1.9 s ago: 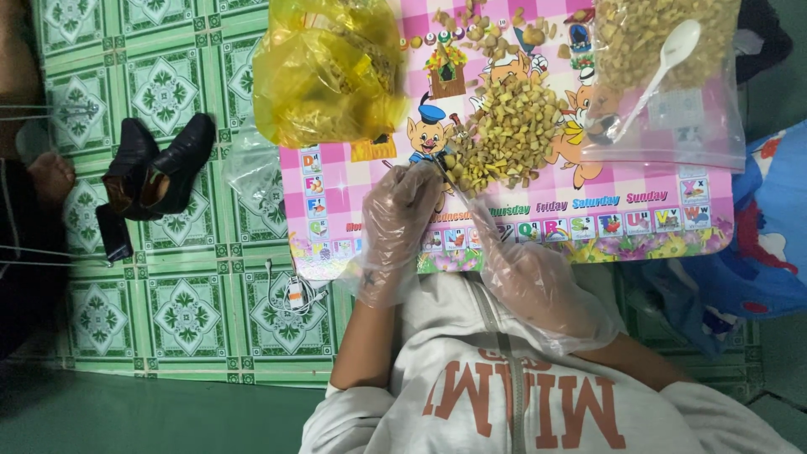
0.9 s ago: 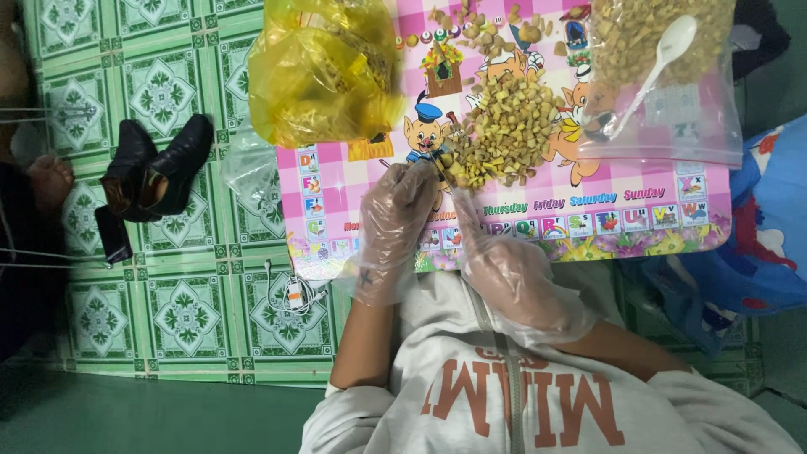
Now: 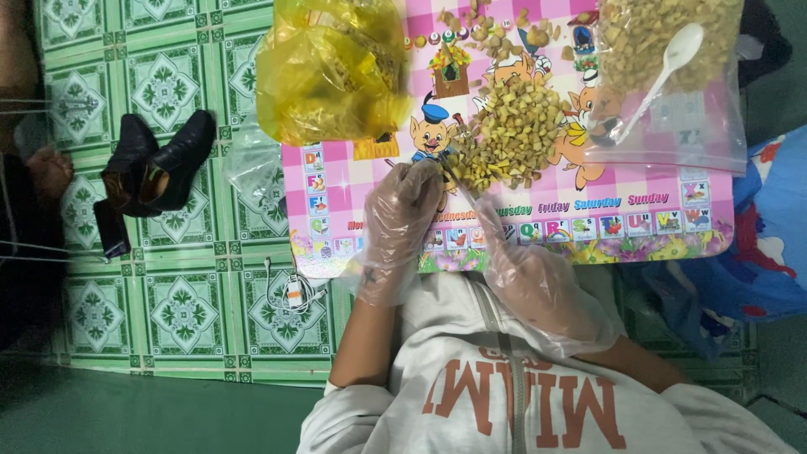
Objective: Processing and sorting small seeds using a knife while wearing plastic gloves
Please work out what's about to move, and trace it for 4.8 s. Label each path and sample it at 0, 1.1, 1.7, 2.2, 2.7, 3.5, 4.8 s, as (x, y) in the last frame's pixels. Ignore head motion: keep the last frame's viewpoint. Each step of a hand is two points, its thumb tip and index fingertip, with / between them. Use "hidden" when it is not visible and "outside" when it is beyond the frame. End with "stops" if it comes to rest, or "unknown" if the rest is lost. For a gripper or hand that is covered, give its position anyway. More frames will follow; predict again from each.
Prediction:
small knife with yellow handle: (470, 201) (464, 195) (470, 200) (487, 196) (486, 197) (476, 197) (463, 198)
left hand: (439, 177)/(437, 177) (440, 174)/(436, 178) (435, 172)/(436, 173) (422, 168)/(433, 154) (442, 169)/(443, 163) (435, 171)/(438, 156) (433, 174)/(432, 177)
right hand: (504, 248)/(492, 202) (493, 216)/(469, 184) (501, 248)/(488, 220) (522, 251)/(506, 202) (509, 247)/(497, 190) (504, 260)/(491, 206) (492, 243)/(474, 192)

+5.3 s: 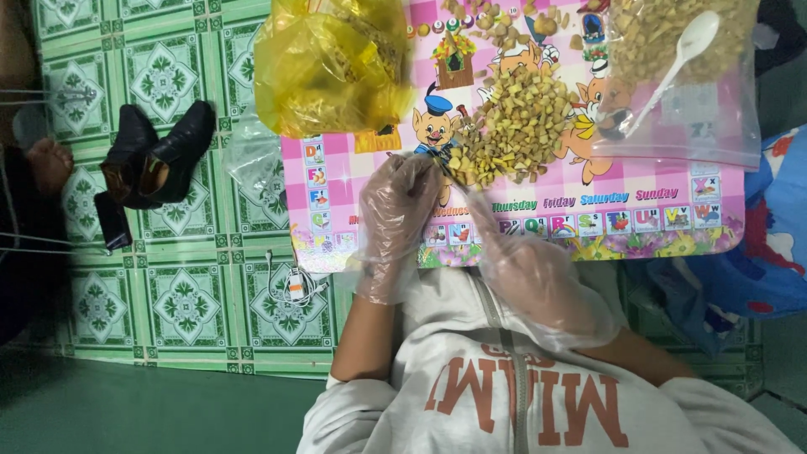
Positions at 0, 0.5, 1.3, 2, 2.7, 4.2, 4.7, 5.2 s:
small knife with yellow handle: (468, 197) (476, 197) (500, 188) (503, 184) (498, 188) stops
left hand: (434, 165)/(436, 169) (429, 166)/(428, 162) (438, 141)/(440, 145) (447, 178)/(455, 177) (455, 184)/(461, 177) (438, 195)/(442, 181) (463, 178)/(470, 173) (447, 202)/(449, 199)
right hand: (492, 234)/(481, 201) (496, 239)/(495, 229) (532, 247)/(519, 201) (526, 237)/(520, 190) (527, 243)/(515, 186) (519, 243)/(503, 183) (526, 245)/(514, 189) (528, 245)/(522, 203)

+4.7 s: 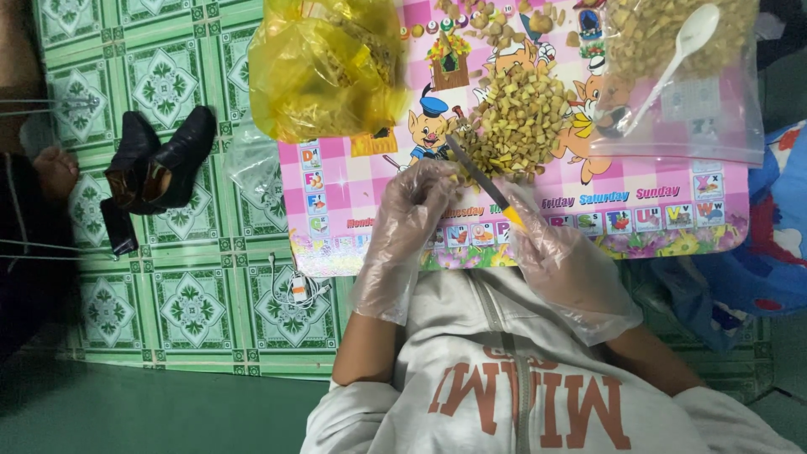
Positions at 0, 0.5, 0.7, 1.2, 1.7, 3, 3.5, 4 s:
small knife with yellow handle: (490, 190) (492, 194) (485, 203) (492, 230) (488, 223) (468, 211) stops
left hand: (456, 179)/(464, 173) (441, 203)/(443, 200) (433, 196)/(432, 193) (434, 208)/(429, 173) (435, 208)/(427, 179) (432, 196)/(428, 183) (434, 194)/(433, 187) (433, 188)/(431, 191)
right hand: (522, 245)/(509, 189) (525, 245)/(518, 203) (534, 260)/(518, 230) (548, 299)/(528, 245) (535, 287)/(512, 232) (502, 262)/(479, 209) (488, 256)/(479, 226) (495, 250)/(474, 198)

